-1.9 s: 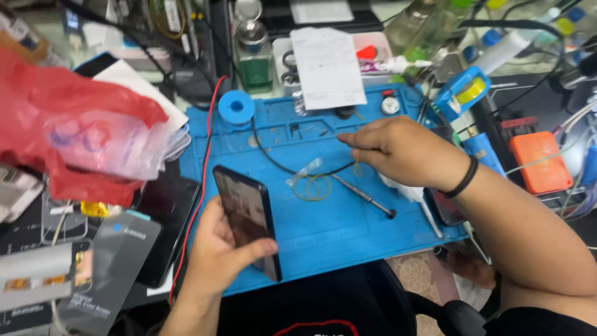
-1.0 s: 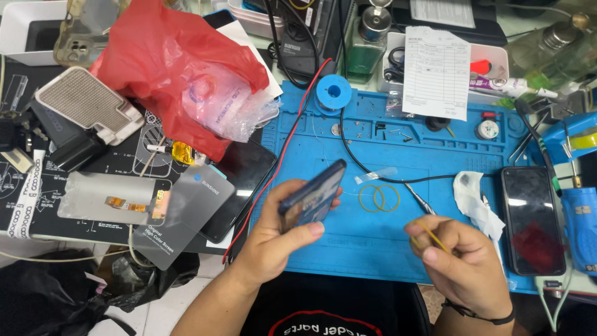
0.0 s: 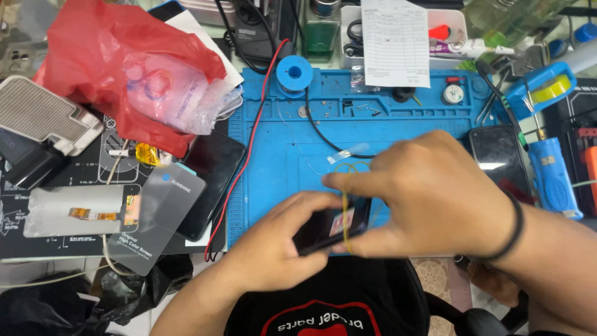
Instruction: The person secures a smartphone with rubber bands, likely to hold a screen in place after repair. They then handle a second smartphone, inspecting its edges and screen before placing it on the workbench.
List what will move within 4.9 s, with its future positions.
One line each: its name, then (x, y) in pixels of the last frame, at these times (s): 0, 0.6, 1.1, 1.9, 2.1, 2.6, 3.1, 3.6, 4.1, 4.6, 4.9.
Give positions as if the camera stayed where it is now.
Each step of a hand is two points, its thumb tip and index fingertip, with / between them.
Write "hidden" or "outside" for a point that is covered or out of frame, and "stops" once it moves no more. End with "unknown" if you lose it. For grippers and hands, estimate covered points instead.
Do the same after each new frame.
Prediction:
dark smartphone with photo wallpaper: (333, 226) (351, 197) (318, 207) (352, 198) (347, 186) (329, 187) (326, 188) (318, 196) (306, 196) (273, 174) (234, 155)
yellow rubber band: (346, 217) (355, 263) (381, 205) (364, 195) (344, 174) (335, 171) (330, 176) (320, 188) (307, 193) (272, 156) (221, 132)
left hand: (319, 254)/(333, 205) (347, 231)/(348, 178) (333, 220)/(367, 215) (353, 226)/(363, 184) (331, 183)/(334, 154) (300, 179)/(298, 158) (298, 188)/(298, 170) (289, 199)/(288, 168) (278, 199)/(275, 166) (276, 237)/(302, 203) (259, 207)/(265, 171)
right hand: (356, 248)/(344, 195) (391, 331)/(373, 276) (397, 204)/(386, 188) (385, 202)/(385, 165) (367, 178)/(372, 151) (363, 185)/(364, 175) (361, 194)/(359, 181) (348, 196)/(349, 184) (334, 208)/(330, 194) (328, 182)/(318, 159) (337, 204)/(326, 187)

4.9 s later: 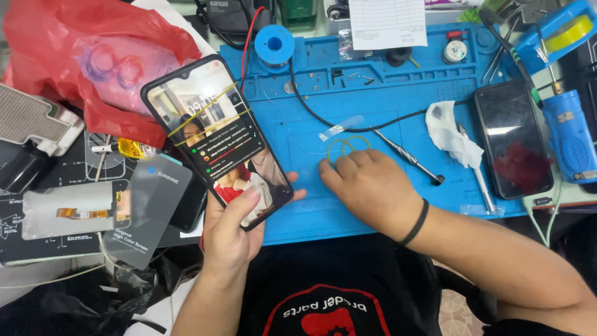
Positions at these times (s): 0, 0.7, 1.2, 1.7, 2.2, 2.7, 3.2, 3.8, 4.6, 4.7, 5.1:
dark smartphone with photo wallpaper: (220, 140) (288, 175) (284, 183) (298, 189) (307, 197) (350, 168) (313, 191) (334, 174) (330, 188) stops
yellow rubber band: (203, 117) (247, 183) (287, 229) (302, 233) (307, 237) hidden hidden hidden (304, 209) (302, 210) (291, 213)
yellow rubber band: (339, 149) (368, 123) (352, 151) (378, 201) (316, 179) (392, 268) (342, 189) (339, 173) (336, 185) (338, 185) (326, 192)
left hand: (252, 192)/(256, 154) (152, 209)/(278, 165) (291, 224)/(304, 151) (295, 217)/(316, 166) (302, 244)/(297, 170) (353, 213)/(342, 153) (309, 208)/(350, 194) (334, 197)/(342, 168) (338, 194)/(310, 162) (337, 196)/(308, 165) (319, 203)/(295, 177)
right hand: (337, 182)/(324, 165) (354, 147)/(347, 132) (355, 146)/(356, 164) (394, 206)/(376, 217) (351, 206)/(341, 169) (363, 299)/(342, 277) (392, 179)/(367, 141) (359, 173)/(360, 140) (349, 181)/(338, 164) (347, 197)/(340, 175) (341, 204)/(348, 178)

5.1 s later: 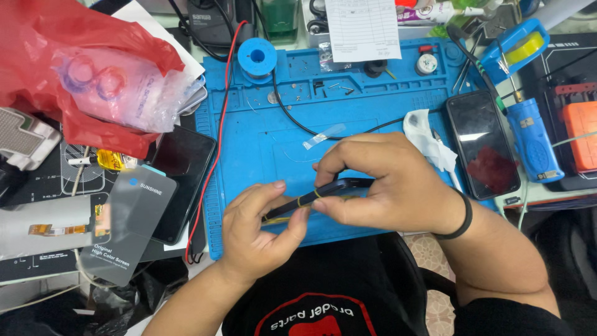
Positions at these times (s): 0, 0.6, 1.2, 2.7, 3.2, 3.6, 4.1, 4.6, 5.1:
dark smartphone with photo wallpaper: (312, 199) (309, 210) (300, 223) (289, 221) (289, 223) (287, 223) (290, 224) (291, 197) (301, 153)
yellow rubber band: (276, 220) hidden hidden hidden hidden hidden hidden hidden (257, 165)
yellow rubber band: (310, 198) (294, 218) hidden hidden hidden hidden hidden (278, 204) (341, 149)
left hand: (304, 210)/(279, 185) (292, 235)/(278, 195) (299, 235)/(287, 197) (283, 233)/(266, 199) (284, 237)/(264, 199) (285, 235)/(267, 206) (283, 235)/(269, 208) (288, 217)/(270, 169) (254, 207)/(221, 156)
right hand: (325, 210)/(330, 184) (322, 224)/(329, 196) (307, 233)/(315, 201) (305, 247)/(319, 209) (304, 238)/(317, 205) (305, 233)/(315, 208) (306, 239)/(321, 213) (310, 206)/(312, 179) (373, 157)/(367, 137)

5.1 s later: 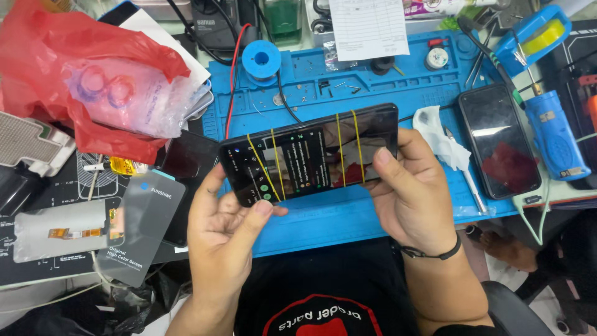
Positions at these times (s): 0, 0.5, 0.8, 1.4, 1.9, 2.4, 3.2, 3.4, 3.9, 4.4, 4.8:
dark smartphone with photo wallpaper: (310, 154) (307, 171) (313, 169) (314, 170) (234, 186) (237, 179) (273, 172) (284, 174) (252, 163) (231, 157) (241, 158)
yellow rubber band: (266, 166) (267, 173) (278, 170) (283, 171) (209, 174) (227, 167) (273, 158) (284, 166) (250, 158) (221, 153) (219, 145)
yellow rubber band: (350, 148) (347, 168) (352, 167) (353, 170) (277, 214) (268, 214) (293, 204) (298, 201) (282, 200) (276, 190) (282, 183)
yellow rubber band: (342, 160) (342, 160) (342, 160) (342, 160) (342, 160) (363, 151) (397, 178) (377, 164) (273, 152) (248, 153) (249, 152)
left hand: (264, 209)/(230, 158) (260, 206)/(223, 151) (267, 207)/(226, 150) (250, 218)/(227, 155) (262, 202)/(248, 169) (260, 197)/(227, 163) (291, 191)/(267, 154) (295, 194)/(279, 161) (271, 184)/(240, 155) (255, 171)/(219, 148) (267, 178)/(225, 151)
right hand: (383, 156)/(377, 135) (386, 179)/(372, 157) (388, 179)/(371, 154) (398, 177)/(367, 159) (300, 237)/(286, 217) (367, 166)/(367, 158) (432, 164)/(419, 150) (385, 173)/(386, 125) (302, 193)/(292, 158) (345, 190)/(340, 170) (323, 199)/(320, 185)

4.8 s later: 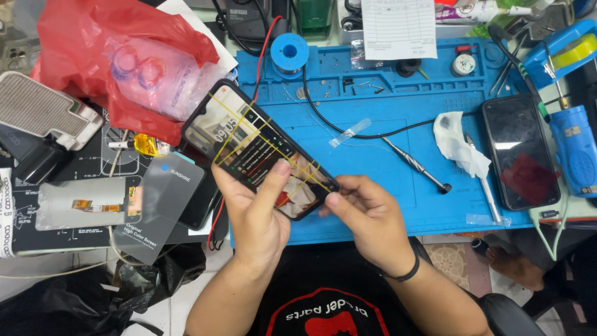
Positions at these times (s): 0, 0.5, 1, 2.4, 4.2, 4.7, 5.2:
dark smartphone with photo wallpaper: (259, 149) (363, 178) (313, 201) (318, 172) (293, 195) stops
black smartphone with purple wallpaper: hidden hidden hidden hidden hidden (193, 162) (245, 185)
yellow rubber band: (239, 134) hidden hidden (311, 199) (284, 193) stops
yellow rubber band: (297, 177) hidden hidden (335, 165) (323, 183) stops
yellow rubber band: (271, 143) (349, 186) (298, 204) (309, 163) (304, 177) stops
pale yellow rubber band: hidden hidden hidden hidden hidden (205, 149) (257, 180)
yellow rubber band: hidden hidden hidden hidden hidden (154, 145) (237, 182)
yellow rubber band: hidden hidden hidden hidden hidden (244, 188) (279, 242)
left hand: (284, 170)/(245, 141) (314, 240)/(312, 219) (299, 218)/(294, 187) (285, 194)/(250, 150) (225, 267)/(230, 231) (185, 167)/(216, 129) (266, 215)/(265, 169)
right hand: (335, 197)/(333, 183) (379, 179)/(391, 155) (328, 212)/(332, 182) (360, 141)/(361, 121) unknown

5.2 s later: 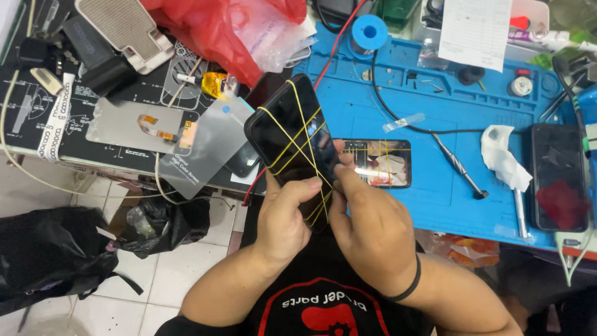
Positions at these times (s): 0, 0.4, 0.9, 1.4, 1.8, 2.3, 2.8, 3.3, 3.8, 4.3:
black smartphone with purple wallpaper: (298, 149) (268, 170) (323, 215) (237, 127) (292, 147) (295, 151) (300, 164) (278, 136) (277, 144) (268, 139)
pale yellow rubber band: (306, 149) (279, 176) (366, 200) (342, 83) (340, 90) (336, 105) stops
yellow rubber band: (295, 144) (263, 165) (326, 202) (225, 108) (285, 124) (297, 133) (333, 56) (337, 75) stops
yellow rubber band: (317, 211) (308, 220) (311, 251) (274, 175) (298, 195) (293, 201) (294, 209) (280, 190) (275, 201) (284, 200)
left hand: (312, 182)/(319, 140) (287, 196)/(310, 162) (319, 223)/(339, 193) (247, 144)/(258, 104) (285, 162)/(296, 116) (284, 174)/(312, 129) (285, 178)/(313, 134) (273, 141)/(285, 107) (272, 159)/(288, 113) (269, 154)/(272, 120)
right hand: (337, 194)/(341, 169) (340, 233)/(331, 227) (406, 147)/(408, 148) (357, 88)/(356, 76) (328, 115)/(313, 81) (353, 129)/(359, 116) (349, 65)/(344, 58) (310, 193)/(289, 170) (298, 223)/(292, 207) (280, 218)/(275, 196)

